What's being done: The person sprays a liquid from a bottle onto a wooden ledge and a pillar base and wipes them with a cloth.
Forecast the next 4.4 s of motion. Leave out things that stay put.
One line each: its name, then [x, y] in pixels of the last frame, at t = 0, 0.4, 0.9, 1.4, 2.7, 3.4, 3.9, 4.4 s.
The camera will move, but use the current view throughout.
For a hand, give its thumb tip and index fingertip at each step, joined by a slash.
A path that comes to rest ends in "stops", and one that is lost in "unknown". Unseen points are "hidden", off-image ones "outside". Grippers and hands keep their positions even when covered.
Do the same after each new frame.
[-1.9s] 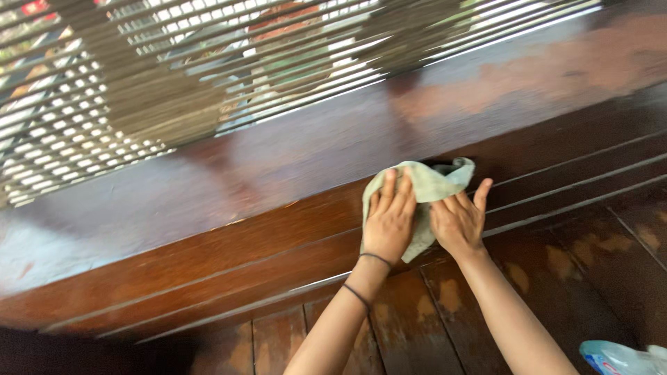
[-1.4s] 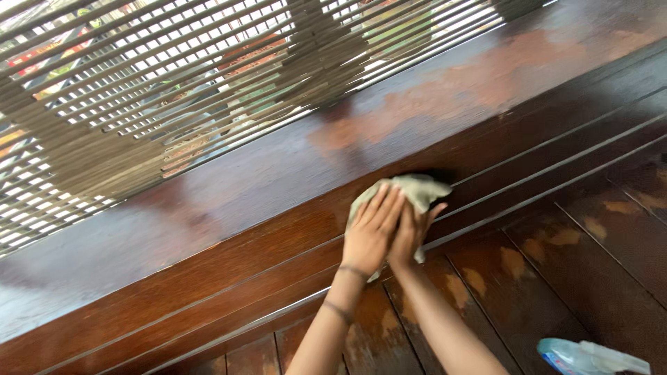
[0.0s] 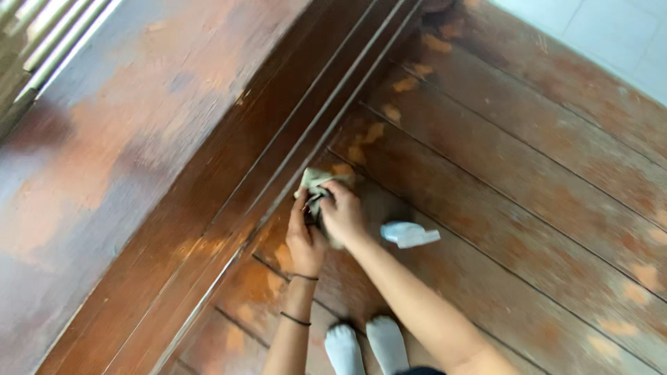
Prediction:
grey-green cleaning cloth: [319, 198] [370, 236] [379, 247] [453, 185] [507, 60] [568, 19] [543, 42] [549, 63]
blue spray bottle with white trigger: [407, 234] hidden hidden hidden hidden outside outside outside
left hand: [309, 227]/[303, 192] [360, 277]/[358, 241] [384, 290]/[378, 254] [457, 214]/[443, 184] [504, 65]/[501, 55] [540, 31]/[543, 21] [529, 57]/[519, 52] [553, 80]/[529, 80]
right hand: [321, 204]/[317, 187] [384, 269]/[370, 235] [408, 267]/[394, 247] [477, 206]/[469, 166] [525, 67]/[515, 29] outside [649, 20]/outside [654, 5]/outside

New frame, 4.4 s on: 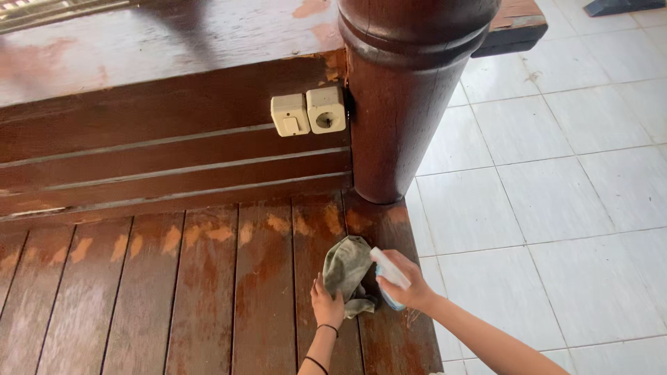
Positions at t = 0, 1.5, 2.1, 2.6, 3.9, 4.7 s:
grey-green cleaning cloth: [347, 271] [325, 211] [251, 197] [246, 202] [274, 230] [327, 244]
blue spray bottle with white trigger: [390, 279] [418, 240] [374, 240] [382, 231] [263, 238] [263, 238]
left hand: [337, 289]/[319, 272] [330, 227]/[323, 215] [260, 215]/[254, 204] [246, 228]/[235, 212] [284, 242]/[294, 242] [303, 253]/[291, 229]
right hand: [378, 278]/[374, 252] [408, 202]/[403, 201] [320, 193]/[318, 194] [324, 184]/[320, 184] [258, 231]/[274, 197] [348, 237]/[348, 225]

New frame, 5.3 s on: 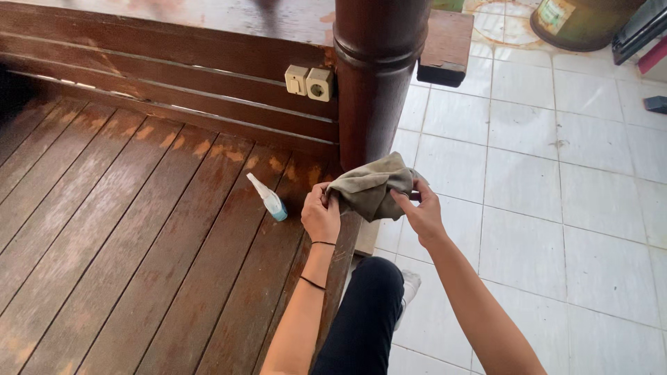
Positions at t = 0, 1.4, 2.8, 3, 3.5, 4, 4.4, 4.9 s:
grey-green cleaning cloth: [372, 187] [308, 112] [274, 98] [268, 125] [262, 136] [281, 106] [285, 137] [227, 123]
left hand: [333, 193]/[330, 186] [326, 125]/[321, 113] [281, 117]/[276, 100] [266, 146]/[262, 126] [268, 150]/[257, 128] [279, 136]/[262, 116] [280, 165]/[269, 151] [239, 157]/[240, 146]
right hand: [393, 196]/[396, 191] [321, 131]/[317, 123] [280, 109]/[271, 103] [279, 137]/[270, 128] [285, 148]/[279, 145] [267, 120]/[271, 101] [281, 141]/[289, 128] [206, 130]/[210, 112]

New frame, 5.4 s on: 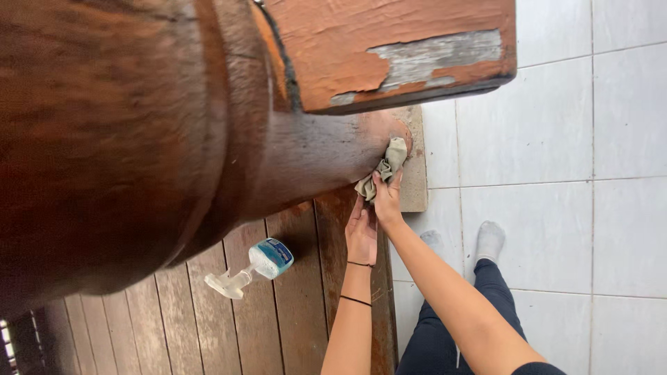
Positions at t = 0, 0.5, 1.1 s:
grey-green cleaning cloth: [382, 170] [383, 216] [418, 282]
left hand: [366, 210]/[363, 191] [367, 284]/[353, 246] [413, 347]/[382, 301]
right hand: [376, 173]/[387, 158] [375, 248]/[385, 218] [435, 277]/[469, 230]

